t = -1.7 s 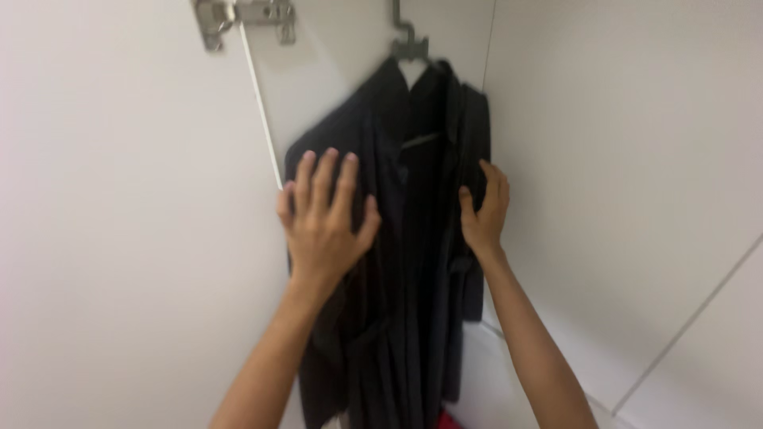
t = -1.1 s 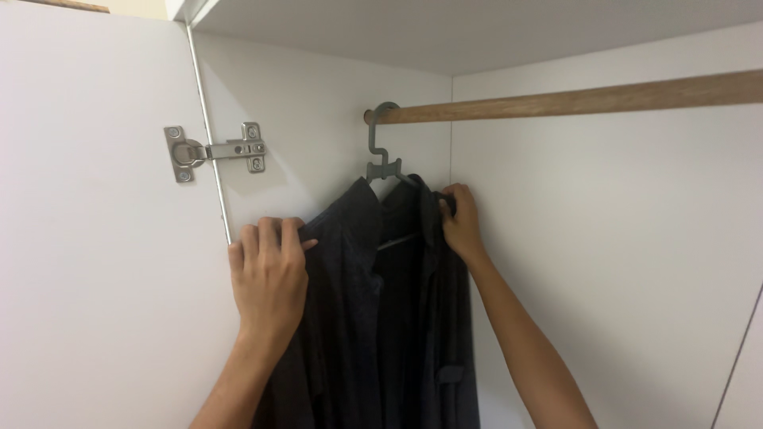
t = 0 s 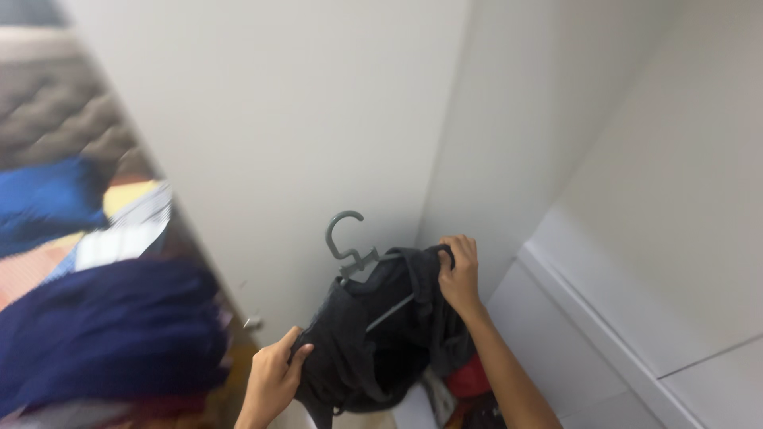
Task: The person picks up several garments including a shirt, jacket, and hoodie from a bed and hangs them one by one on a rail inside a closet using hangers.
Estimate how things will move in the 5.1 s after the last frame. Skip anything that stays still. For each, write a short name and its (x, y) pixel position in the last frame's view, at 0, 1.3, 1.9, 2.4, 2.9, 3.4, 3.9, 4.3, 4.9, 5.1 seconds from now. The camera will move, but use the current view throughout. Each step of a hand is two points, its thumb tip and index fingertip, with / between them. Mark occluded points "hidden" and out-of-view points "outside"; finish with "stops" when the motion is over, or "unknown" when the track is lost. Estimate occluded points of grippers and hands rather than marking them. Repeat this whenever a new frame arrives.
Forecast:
dark gray shirt on gray hanger: (379, 334) outside outside (126, 350) (92, 302) (68, 353) (116, 351) (156, 343) stops
left hand: (311, 346)/(300, 332) outside outside (83, 352)/(88, 365) (28, 299)/(37, 316) outside (32, 361)/outside (60, 361)/(5, 372) outside outside
right hand: (437, 245)/(440, 247) (188, 427)/(205, 369) (163, 389)/(185, 341) (143, 306)/(164, 276) (98, 277)/(119, 248) (36, 329)/(47, 298) (62, 342)/(76, 307) (86, 337)/(88, 305) (42, 382)/(36, 363) (3, 410)/outside

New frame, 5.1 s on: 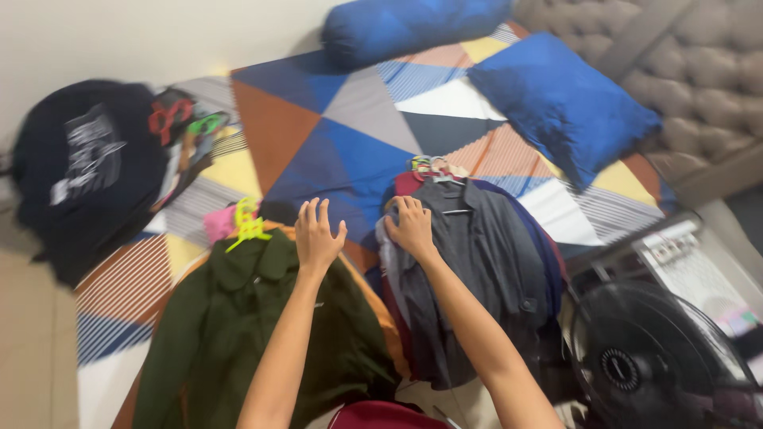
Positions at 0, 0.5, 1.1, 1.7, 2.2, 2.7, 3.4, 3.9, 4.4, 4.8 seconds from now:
left hand: (341, 222)/(325, 201) (148, 339)/(89, 337) unknown
right hand: (388, 219)/(394, 201) (217, 294)/(195, 259) outside unknown

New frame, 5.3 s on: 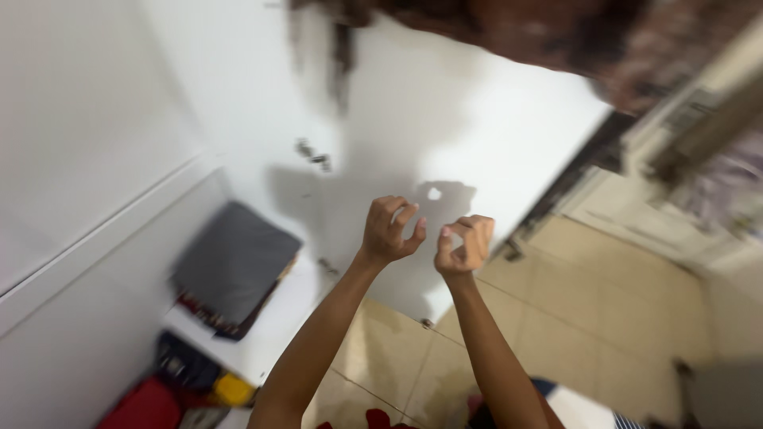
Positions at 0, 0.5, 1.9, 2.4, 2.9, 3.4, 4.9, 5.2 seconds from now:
left hand: (419, 217)/(413, 206) outside outside outside outside outside outside outside
right hand: (446, 225)/(448, 227) outside outside outside outside outside (690, 374)/(684, 377) (641, 301)/(641, 295)

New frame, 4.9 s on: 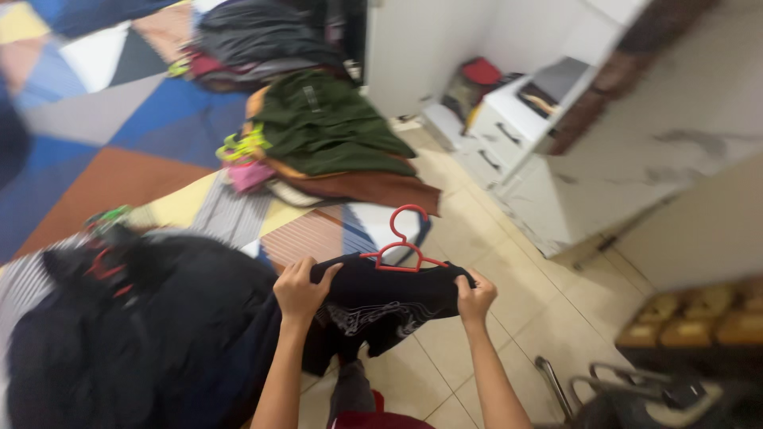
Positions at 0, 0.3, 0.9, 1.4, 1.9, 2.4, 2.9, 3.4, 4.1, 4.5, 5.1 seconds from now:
navy cartoon-print sweatshirt on red hanger: (381, 304) (454, 296) (528, 209) (506, 128) (493, 71) (519, 46) (564, 31) (633, 5) outside outside outside
left hand: (338, 262)/(313, 269) (415, 249)/(395, 228) (500, 187)/(490, 177) (495, 100)/(487, 94) (478, 29)/(472, 24) (509, 1)/(507, 1) outside outside outside outside (655, 1)/outside
right hand: (462, 275)/(459, 275) (525, 301)/(530, 315) (551, 196)/(544, 193) (534, 100)/(527, 97) (530, 43)/(537, 56) (567, 28)/(572, 40) (618, 5)/(625, 6) outside outside outside (647, 5)/outside

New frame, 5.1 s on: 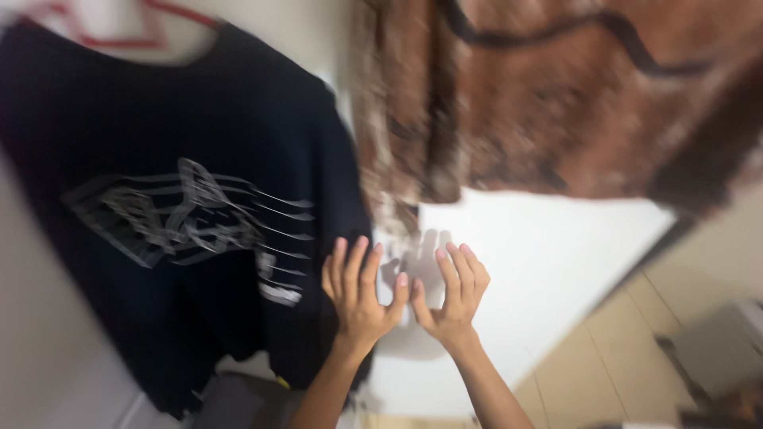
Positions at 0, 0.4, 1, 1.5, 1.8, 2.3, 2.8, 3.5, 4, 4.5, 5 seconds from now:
left hand: (398, 274)/(375, 246) (563, 401)/(560, 372) outside outside outside outside outside outside outside outside outside
right hand: (420, 279)/(442, 251) (603, 418)/(630, 395) outside outside outside outside outside outside outside outside outside

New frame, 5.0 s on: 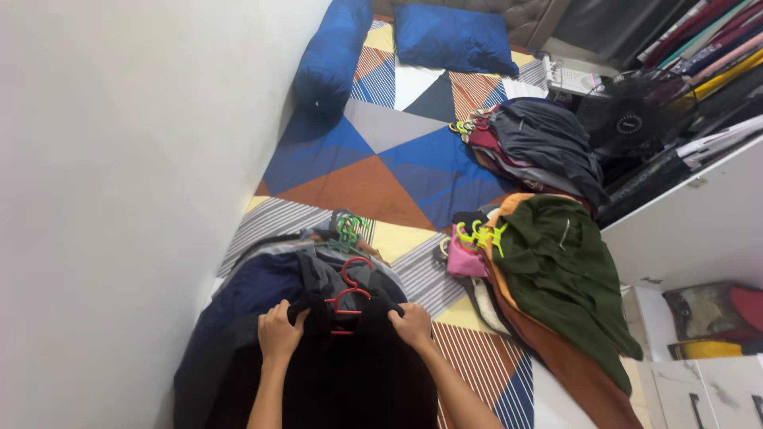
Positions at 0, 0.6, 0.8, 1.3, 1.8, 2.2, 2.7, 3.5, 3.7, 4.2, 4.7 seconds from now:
black zip jacket on red hanger: (346, 375) outside outside outside outside outside outside outside outside outside outside
left hand: (307, 305)/(291, 306) (341, 410)/(309, 418) outside outside outside outside outside outside outside outside outside
right hand: (391, 309)/(396, 313) (448, 418)/(446, 419) outside outside outside outside outside outside outside outside outside

